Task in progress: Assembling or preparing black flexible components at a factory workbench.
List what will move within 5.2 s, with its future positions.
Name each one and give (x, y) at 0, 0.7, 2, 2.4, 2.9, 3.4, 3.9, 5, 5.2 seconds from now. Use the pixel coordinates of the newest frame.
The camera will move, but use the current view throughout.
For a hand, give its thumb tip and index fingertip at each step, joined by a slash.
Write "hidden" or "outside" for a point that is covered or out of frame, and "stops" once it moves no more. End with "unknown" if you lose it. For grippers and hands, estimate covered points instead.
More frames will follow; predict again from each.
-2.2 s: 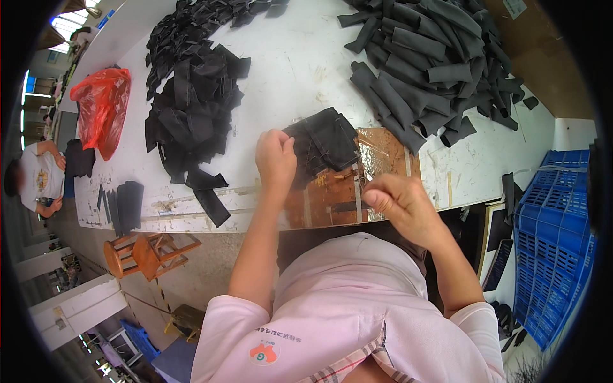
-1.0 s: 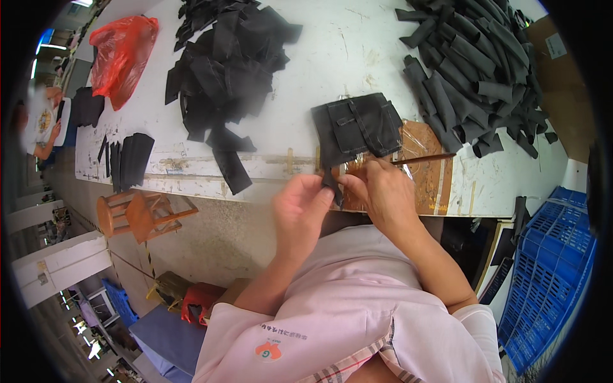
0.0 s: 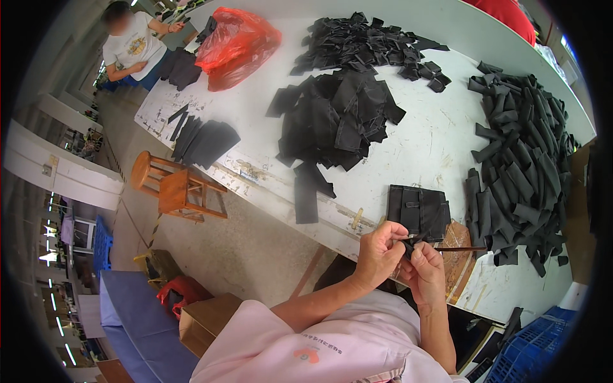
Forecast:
black fabric sleeve: (409, 244) (451, 276) (449, 246) (444, 243) (452, 251) (443, 242) (567, 189) hidden hidden
black fabric sleeve: hidden hidden hidden hidden hidden hidden (431, 206) (409, 206) (422, 212)
left hand: (400, 241)/(403, 231) (451, 266)/(457, 253) (448, 247)/(456, 229) (444, 246)/(446, 237) (466, 258)/(469, 249) (440, 228)/(442, 230) (431, 201)/(427, 191) (418, 195)/(416, 188) (418, 196)/(416, 195)
right hand: (417, 250)/(415, 252) (465, 269)/(466, 275) (457, 233)/(451, 240) (438, 257)/(450, 258) (438, 257)/(444, 250) (434, 255)/(447, 260) (540, 202)/(516, 203) (404, 281)/(408, 282) (407, 289)/(418, 286)

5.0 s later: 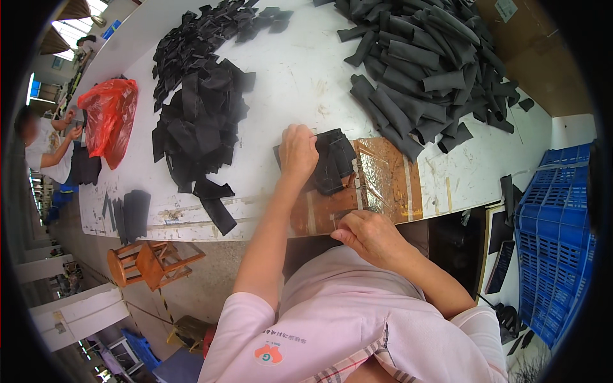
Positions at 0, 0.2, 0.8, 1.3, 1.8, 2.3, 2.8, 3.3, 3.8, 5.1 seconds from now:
black fabric sleeve: (311, 153) (314, 156) (353, 239) (355, 233) (358, 185) (362, 192) (371, 208) (399, 208) (380, 151) (350, 186)
left hand: (313, 138)/(307, 133) (299, 145)/(297, 145) (319, 214)/(330, 209) (341, 229)/(343, 224) (348, 201)/(344, 196) (351, 198)/(350, 189) (372, 222)/(373, 185) (371, 203)/(377, 186) (349, 148)/(358, 132) (344, 183)/(338, 159)
right hand: (339, 233)/(348, 230) (342, 242)/(351, 234) (356, 241)/(364, 234) (361, 225)/(361, 211) (364, 200)/(364, 197) (368, 200)/(368, 202) (376, 196)/(379, 199) (386, 173)/(397, 183) (371, 152)/(372, 151) (355, 168)/(359, 180)

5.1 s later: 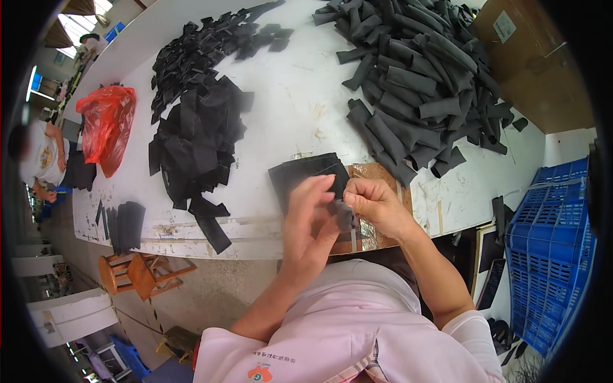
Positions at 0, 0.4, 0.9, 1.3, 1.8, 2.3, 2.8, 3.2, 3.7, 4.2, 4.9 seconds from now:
black fabric sleeve: (342, 214) (333, 218) (348, 209) (329, 212) (446, 100) hidden hidden hidden hidden hidden hidden
black fabric sleeve: (306, 169) (306, 169) (306, 169) (306, 169) (306, 169) (306, 169) (306, 169) (306, 169) (306, 169) (306, 169) (326, 238)
left hand: (336, 213)/(331, 188) (332, 225)/(327, 213) (361, 214)/(359, 207) (301, 213)/(310, 207) (311, 235)/(325, 229) outside (445, 377)/(453, 366) (450, 369)/(456, 357) (450, 370)/(452, 356) (341, 249)/(341, 240) (312, 247)/(305, 246)
right hand: (347, 198)/(350, 209) (346, 226)/(360, 217) (356, 218)/(356, 213) (343, 221)/(360, 215) (400, 166)/(392, 183) (299, 288)/(292, 294) (307, 297)/(305, 300) (307, 300)/(304, 299) (313, 310)/(308, 308) (334, 281)/(336, 281) (310, 258)/(308, 237)

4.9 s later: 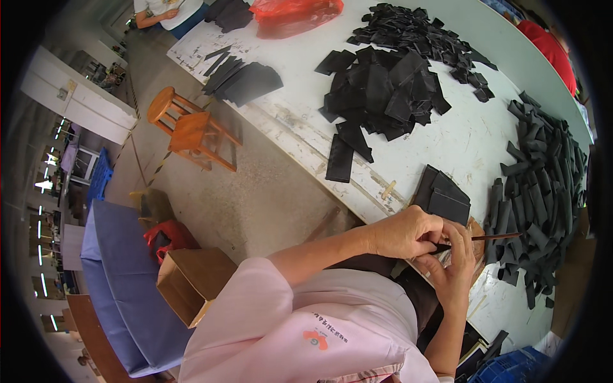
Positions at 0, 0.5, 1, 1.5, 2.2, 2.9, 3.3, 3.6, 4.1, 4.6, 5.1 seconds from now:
black fabric sleeve: (441, 247) (423, 282) (425, 292) (423, 291) (442, 257) (442, 253) (439, 253) (437, 245) (432, 252) (445, 272) (475, 225)
left hand: (430, 245)/(427, 239) (426, 254)/(428, 260) (421, 277)/(421, 276) (422, 276)/(424, 274) (439, 267)/(443, 262) (440, 271)/(441, 261) (430, 263)/(433, 260) (437, 259)/(441, 248) (428, 252)/(436, 246) (450, 283)/(460, 267) (497, 218)/(513, 216)
right hand: (428, 250)/(445, 234) (430, 273)/(429, 273) (427, 285)/(426, 284) (426, 288)/(426, 284) (435, 276)/(446, 270) (438, 270)/(449, 263) (435, 271)/(440, 266) (440, 267)/(446, 263) (446, 266)/(439, 269) (471, 279)/(463, 278) (515, 228)/(500, 238)

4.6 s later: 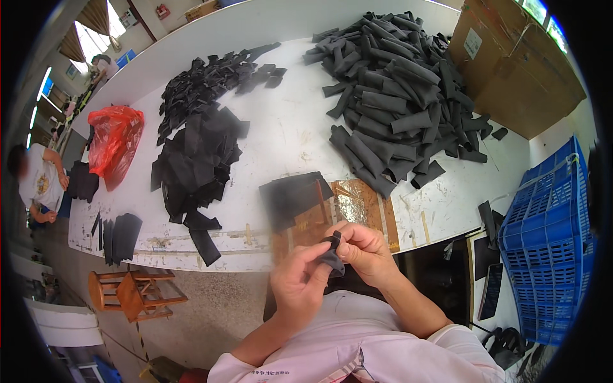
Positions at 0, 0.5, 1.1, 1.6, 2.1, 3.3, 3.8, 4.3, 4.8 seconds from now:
black fabric sleeve: (331, 256) (314, 201) (317, 202) (319, 207) (292, 199) (305, 202) (390, 51) (316, 103) (316, 103)
black fabric sleeve: (299, 198) (299, 198) (299, 198) (299, 198) (299, 198) (299, 198) (299, 198) (288, 191) (310, 250)
left hand: (333, 266)/(329, 245) (289, 193)/(311, 168) (298, 198)/(306, 183) (311, 200)/(309, 186) (279, 194)/(289, 194) (267, 186)/(277, 183) (282, 181)/(277, 172) (280, 198)/(276, 193) (293, 242)/(294, 229)
right hand: (343, 247)/(338, 251) (324, 174)/(325, 193) (324, 192)/(327, 206) (324, 192)/(324, 206) (313, 214)/(333, 203) (318, 218)/(337, 214) (357, 92)/(347, 122) (339, 248)/(342, 259) (324, 254)/(326, 250)

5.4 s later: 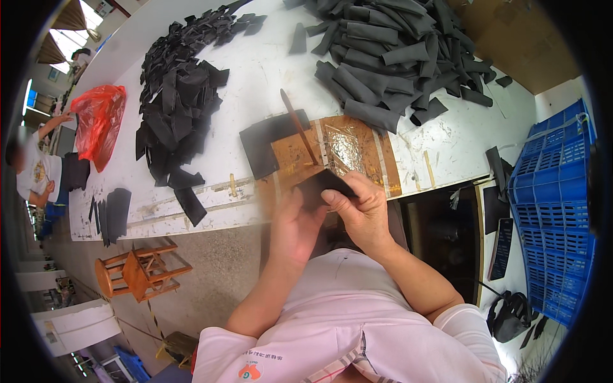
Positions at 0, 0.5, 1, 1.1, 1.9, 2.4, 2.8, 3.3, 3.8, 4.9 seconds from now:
black fabric sleeve: (324, 187) (330, 191) (331, 190) (330, 195) (310, 195) (316, 230) (305, 185) (278, 100) (278, 111) (294, 131)
left hand: (297, 190)/(305, 180) (314, 204)/(313, 194) (308, 205)/(312, 204) (308, 204)/(310, 203) (308, 215)/(302, 199) (308, 237)/(317, 199) (304, 184)/(302, 175) (256, 109)/(268, 81) (260, 117)/(269, 97) (293, 128)/(278, 104)
right hand: (326, 197)/(328, 191) (333, 195)/(351, 198) (342, 210)/(343, 206) (337, 214)/(338, 205) (320, 210)/(322, 208) (321, 201)/(322, 211) (314, 179)/(323, 176) (298, 83)/(307, 108) (287, 103)/(305, 127) (306, 119)/(308, 138)

